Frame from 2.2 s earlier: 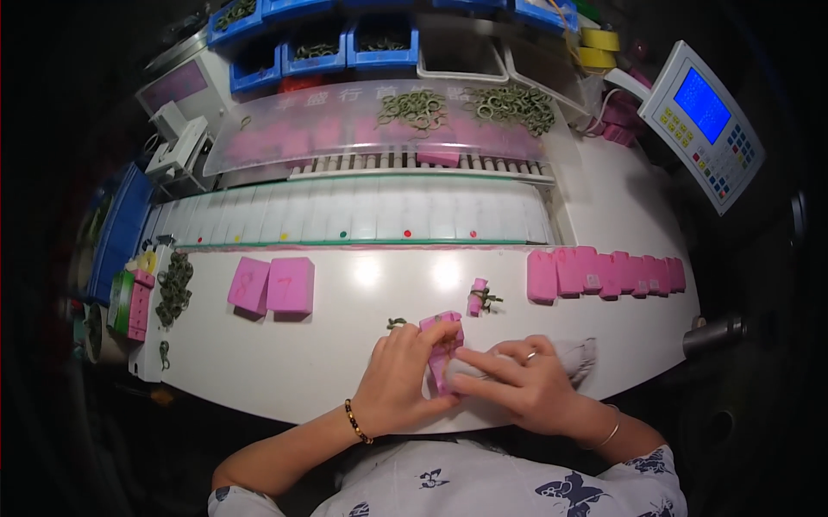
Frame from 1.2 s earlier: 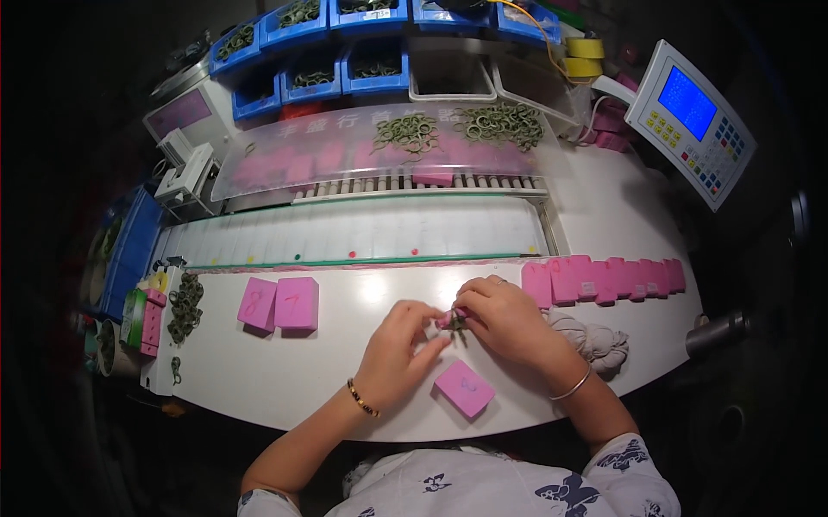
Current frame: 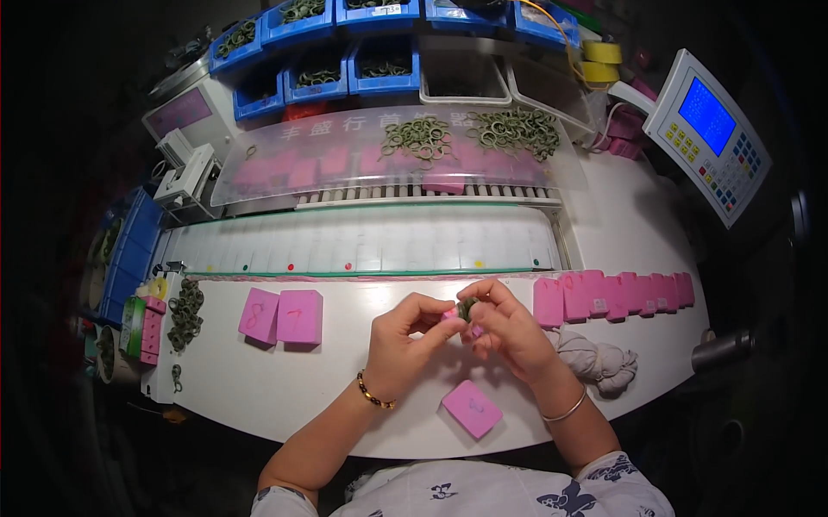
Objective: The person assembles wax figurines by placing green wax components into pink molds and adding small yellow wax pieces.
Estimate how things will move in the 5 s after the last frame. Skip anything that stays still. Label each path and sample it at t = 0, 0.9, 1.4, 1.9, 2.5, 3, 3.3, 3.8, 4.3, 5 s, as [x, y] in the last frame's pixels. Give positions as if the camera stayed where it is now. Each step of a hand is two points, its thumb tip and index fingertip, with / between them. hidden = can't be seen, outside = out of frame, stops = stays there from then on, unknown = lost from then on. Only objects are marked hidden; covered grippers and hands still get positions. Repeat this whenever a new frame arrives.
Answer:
green wax ring casting: [467, 309] [481, 309] [469, 316] [478, 305] [459, 314] [462, 308] [454, 300] [188, 285] hidden hidden
pink and yellow mold core: [453, 314] [451, 312] [451, 310] [437, 340] [420, 321] [309, 324] [252, 323] [182, 317] [262, 334] [470, 348]
small pink core cap: [477, 331] hidden hidden [502, 315] hidden hidden hidden hidden [506, 304] [511, 350]
left hand: [455, 318]/[451, 309] [447, 314]/[444, 307] [433, 302]/[438, 301] [433, 306]/[457, 315] [441, 310]/[447, 320] [444, 309]/[464, 311] [443, 312]/[457, 305] [197, 295]/[199, 288] [90, 341]/[97, 347] [462, 349]/[467, 326]
right hand: [473, 305]/[464, 304] [464, 309]/[455, 305] [451, 325]/[460, 302] [468, 312]/[467, 289] [471, 321]/[476, 308] [466, 324]/[467, 315] [464, 323]/[463, 316] [499, 312]/[493, 298] [512, 299]/[502, 281] [510, 358]/[513, 330]

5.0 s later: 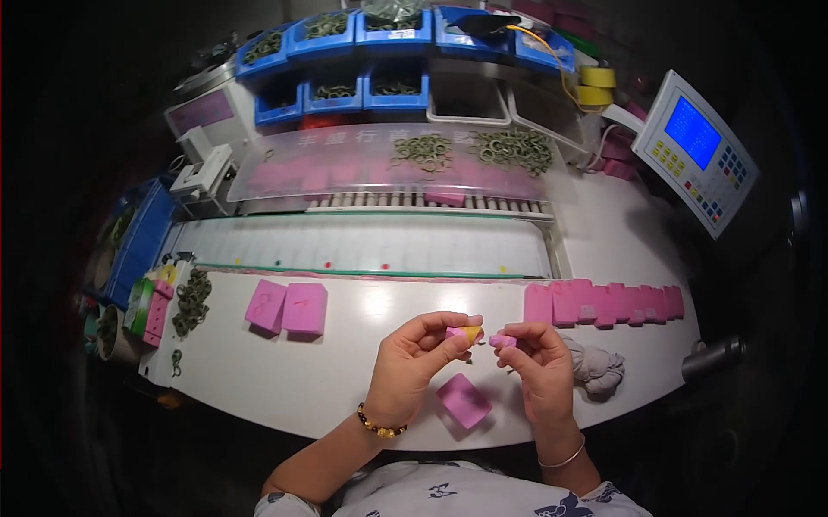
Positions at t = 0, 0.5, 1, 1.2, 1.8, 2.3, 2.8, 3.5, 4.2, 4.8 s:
pink rubber mold with blue mark: [463, 402] [463, 402] [463, 402] [463, 402] [463, 402] [470, 405] [461, 403] [463, 388] stops
pink and yellow mold core: [464, 333] [479, 350] [473, 353] [487, 350] [519, 341] [526, 340] [538, 345] [501, 374] [474, 413] [492, 409]
small pink core cap: [502, 341] [496, 349] [487, 341] hidden hidden hidden hidden [504, 360] hidden hidden
left hand: [457, 337]/[462, 318] [466, 367]/[469, 343] [470, 367]/[465, 342] [466, 385]/[487, 360] [433, 374]/[438, 356] [485, 404]/[488, 384] [465, 429]/[466, 396] [467, 415]/[446, 384] [430, 377]/[446, 367] [471, 419]/[453, 377]
right hand: [502, 351]/[505, 326] [492, 358]/[496, 336] [475, 371]/[490, 335] [472, 384]/[483, 346] [518, 353]/[522, 330] [531, 354]/[527, 329] [537, 359]/[546, 336] [490, 403]/[508, 351] [467, 427]/[487, 403] [478, 428]/[501, 395]

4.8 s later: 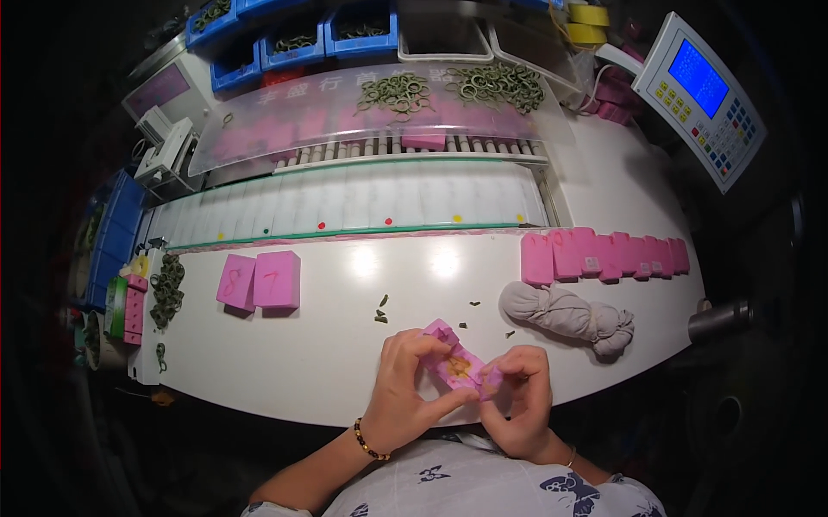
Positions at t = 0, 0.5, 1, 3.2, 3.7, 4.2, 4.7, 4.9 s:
pink rubber mold with blue mark: [452, 358] [454, 359] [462, 363] [445, 339] [289, 190] [224, 198] stops
pink rubber mold marked 7: [277, 279] [277, 279] [277, 279] [277, 279] [277, 279] [276, 281] [398, 350] [434, 364]
left hand: [468, 391]/[444, 347] [469, 387]/[448, 355] [467, 391]/[465, 366] [450, 355]/[432, 320] [317, 203]/[298, 195] [287, 298]/[279, 243] [412, 356]/[393, 323] [439, 376]/[431, 342]
right hand: [477, 400]/[500, 364] [454, 381]/[474, 347] [457, 384]/[481, 350] [464, 335]/[481, 302] [479, 341]/[479, 326] [479, 347]/[478, 335] [463, 367]/[477, 338] [466, 366]/[463, 351]

